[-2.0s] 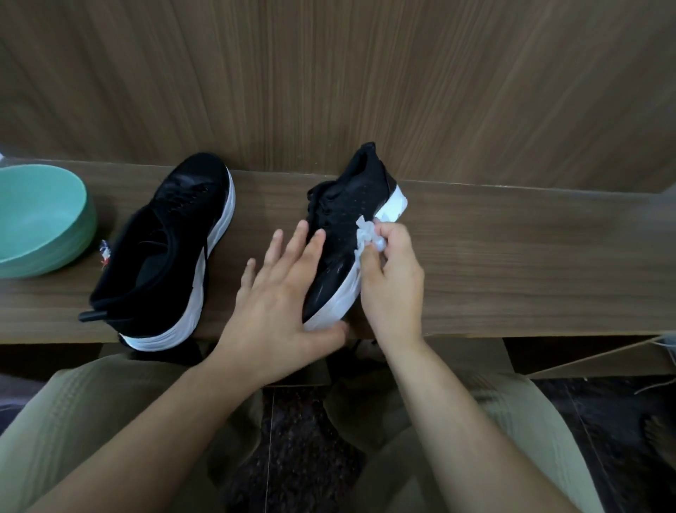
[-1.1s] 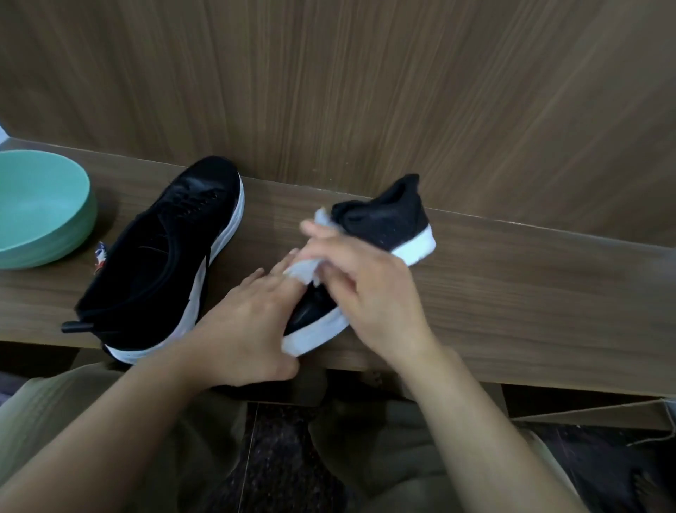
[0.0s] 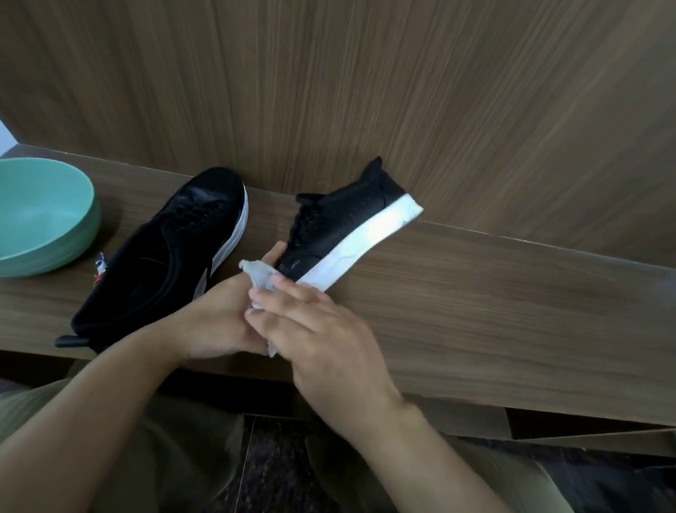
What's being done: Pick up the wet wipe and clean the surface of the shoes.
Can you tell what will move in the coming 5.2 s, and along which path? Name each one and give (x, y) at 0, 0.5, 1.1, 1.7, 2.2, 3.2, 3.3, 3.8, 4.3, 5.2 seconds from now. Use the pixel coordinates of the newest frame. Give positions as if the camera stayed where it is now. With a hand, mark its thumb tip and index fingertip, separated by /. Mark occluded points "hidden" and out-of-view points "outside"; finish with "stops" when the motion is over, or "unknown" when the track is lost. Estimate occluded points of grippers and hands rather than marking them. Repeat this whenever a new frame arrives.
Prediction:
white wet wipe: (261, 281) (327, 234) (407, 210) (402, 211) (449, 309) (410, 334) (407, 315) (379, 275) (375, 268) (380, 268)
black sneaker with white sole: (333, 238) (341, 238) (336, 234) (339, 230) (347, 272) (330, 297) (330, 297) (330, 297) (325, 286) (332, 293)
left hand: (276, 346)/(301, 295) (313, 337)/(295, 223) (329, 279)/(318, 221) (318, 290)/(331, 230) (293, 289)/(318, 240) (314, 260)/(315, 244) (330, 272)/(327, 244) (276, 219)/(287, 234) (326, 317)/(361, 300) (324, 324)/(319, 298)
right hand: (288, 322)/(257, 305) (342, 268)/(317, 247) (420, 239)/(397, 214) (423, 243)/(403, 215) (460, 287)/(454, 293) (414, 323)/(396, 312) (408, 299)/(389, 286) (380, 268)/(386, 294) (359, 260)/(356, 267) (367, 265)/(378, 294)

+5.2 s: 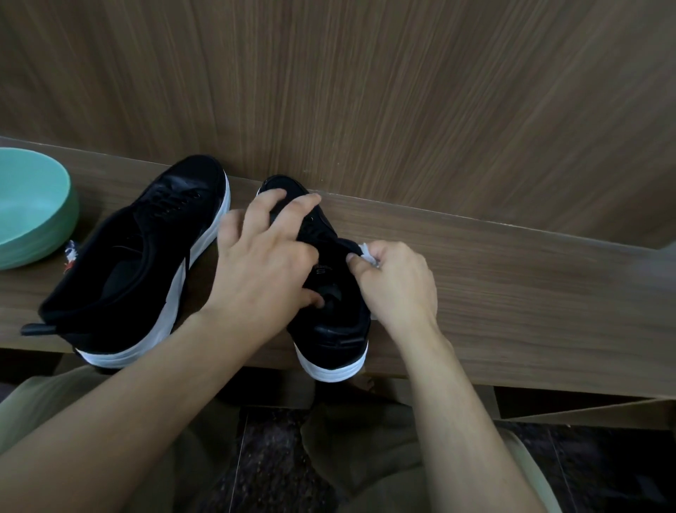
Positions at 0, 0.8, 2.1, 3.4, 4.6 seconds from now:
white wet wipe: (368, 254) (292, 226) (270, 325) (354, 311) (321, 348)
black sneaker with white sole: (320, 280) (303, 283) (301, 272) (295, 289) (295, 280)
left hand: (313, 311)/(307, 285) (288, 222)/(285, 246) (297, 235)/(285, 228) (265, 270)/(280, 262) (292, 353)/(276, 312)
right hand: (354, 251)/(365, 279) (314, 260)/(286, 225) (307, 346)/(286, 333) (356, 309)/(356, 307) (322, 341)/(317, 312)

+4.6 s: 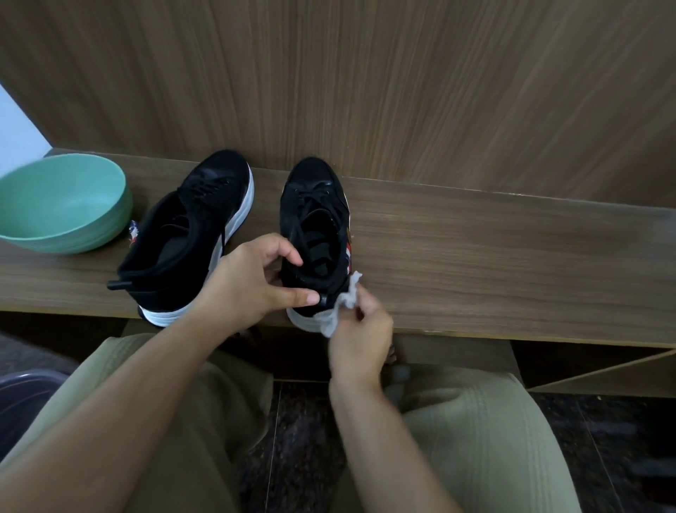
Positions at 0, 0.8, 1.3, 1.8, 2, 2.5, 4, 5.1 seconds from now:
white wet wipe: (342, 305) (403, 242) (440, 188) (324, 313) (312, 279) (322, 302) (278, 141) (392, 131)
black sneaker with white sole: (316, 241) (354, 238) (367, 242) stops
black sneaker with white sole: (188, 235) (194, 215) (234, 228) (275, 228) (275, 229) (287, 229) (258, 244) (258, 244)
left hand: (317, 303)/(301, 270) (214, 246)/(179, 229) (223, 223)/(212, 223) (249, 220)/(242, 228) (260, 222)/(253, 230) (273, 244)/(272, 236) (192, 249)/(190, 245) (234, 127)/(241, 104)
right hand: (343, 298)/(336, 273) (399, 235)/(408, 228) (436, 197)/(432, 177) (305, 286)/(323, 294) (292, 279)/(321, 292) (303, 288)/(325, 297) (273, 124)/(252, 119) (389, 106)/(360, 89)

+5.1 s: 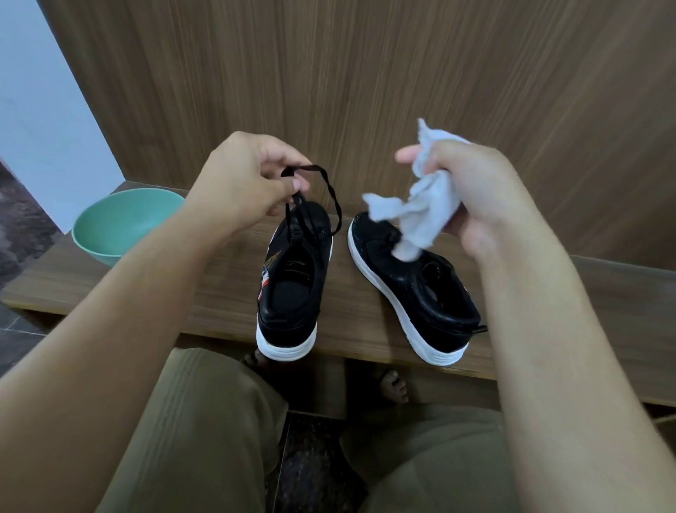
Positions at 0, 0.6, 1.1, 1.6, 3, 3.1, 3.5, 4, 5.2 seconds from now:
white wet wipe: (428, 196) (438, 304) (426, 304) (417, 307) (410, 304) (408, 304) (406, 304) (408, 304) (289, 263)
black sneaker with white sole: (295, 277) (295, 277) (295, 277) (295, 277) (295, 277) (295, 277) (295, 277) (295, 277) (283, 257)
left hand: (303, 183)/(310, 167) (279, 286)/(297, 295) (342, 289)/(351, 273) (288, 282)/(303, 276) (306, 288)/(317, 280) (307, 288)/(321, 279) (281, 267)/(278, 251) (282, 291)/(285, 283) (278, 291)/(276, 225)
right hand: (426, 177)/(405, 164) (433, 285)/(414, 271) (421, 285)/(404, 271) (412, 286)/(394, 273) (403, 284)/(391, 273) (402, 284)/(396, 273) (401, 283)/(397, 272) (404, 281)/(399, 274) (301, 253)/(295, 259)

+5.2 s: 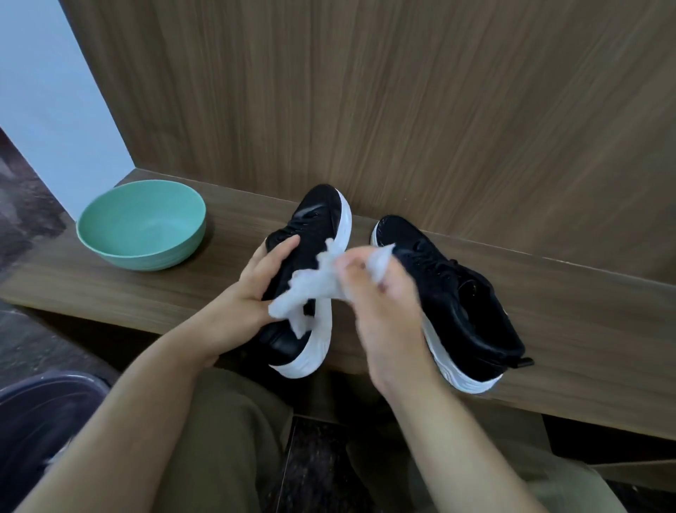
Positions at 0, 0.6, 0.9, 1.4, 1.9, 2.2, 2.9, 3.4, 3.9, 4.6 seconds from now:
white wet wipe: (320, 280) (319, 196) (268, 321) (318, 185) (286, 342) (297, 228) (302, 337) (325, 328) (429, 304) (405, 287)
black sneaker with white sole: (306, 264) (296, 278) (294, 255) (295, 272) (296, 268) (290, 267) (293, 255) (296, 255) (325, 291) (315, 292)
left hand: (303, 308)/(302, 232) (299, 299)/(289, 229) (273, 266)/(272, 224) (298, 291)/(279, 224) (286, 278)/(278, 223) (283, 278)/(267, 227) (288, 277)/(268, 225) (329, 299)/(270, 219) (308, 349)/(322, 225) (244, 312)/(323, 300)
right hand: (335, 271)/(326, 276) (321, 204)/(327, 183) (269, 343)/(265, 294) (332, 183)/(327, 187) (289, 362)/(293, 309) (303, 221)/(313, 193) (318, 342)/(316, 295) (331, 340)/(335, 306) (440, 311)/(418, 299) (418, 296)/(397, 290)

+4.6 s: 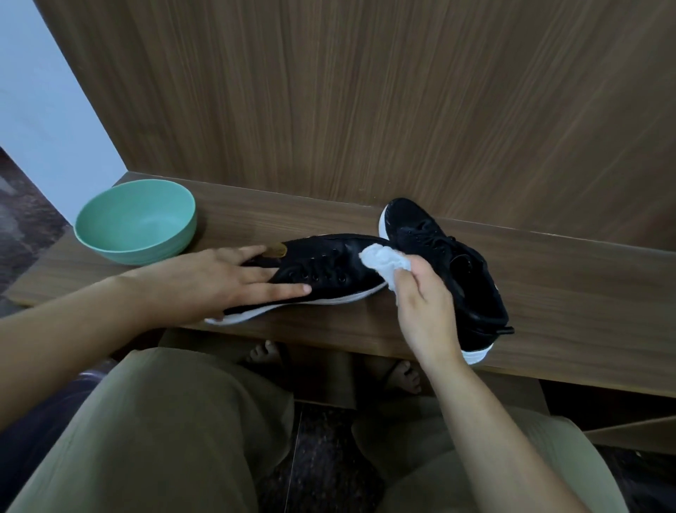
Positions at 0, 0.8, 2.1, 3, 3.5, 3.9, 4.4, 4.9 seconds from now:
white wet wipe: (387, 262) (335, 291) (358, 339) (372, 320) (325, 285) (345, 234) (361, 225) (343, 303)
black sneaker with white sole: (301, 272) (317, 258) (335, 264) (347, 260) (339, 245) (331, 255) (342, 261) (339, 266)
left hand: (236, 296)/(307, 277) (318, 267)/(293, 219) (321, 268)/(300, 220) (365, 358)/(342, 257) (351, 346)/(333, 253) (337, 358)/(320, 249) (336, 361)/(333, 257) (348, 373)/(322, 271)
right hand: (399, 270)/(380, 266) (349, 312)/(334, 291) (373, 369)/(352, 349) (388, 304)/(382, 297) (328, 302)/(332, 262) (347, 244)/(363, 214) (368, 227)/(389, 206) (354, 311)/(347, 284)

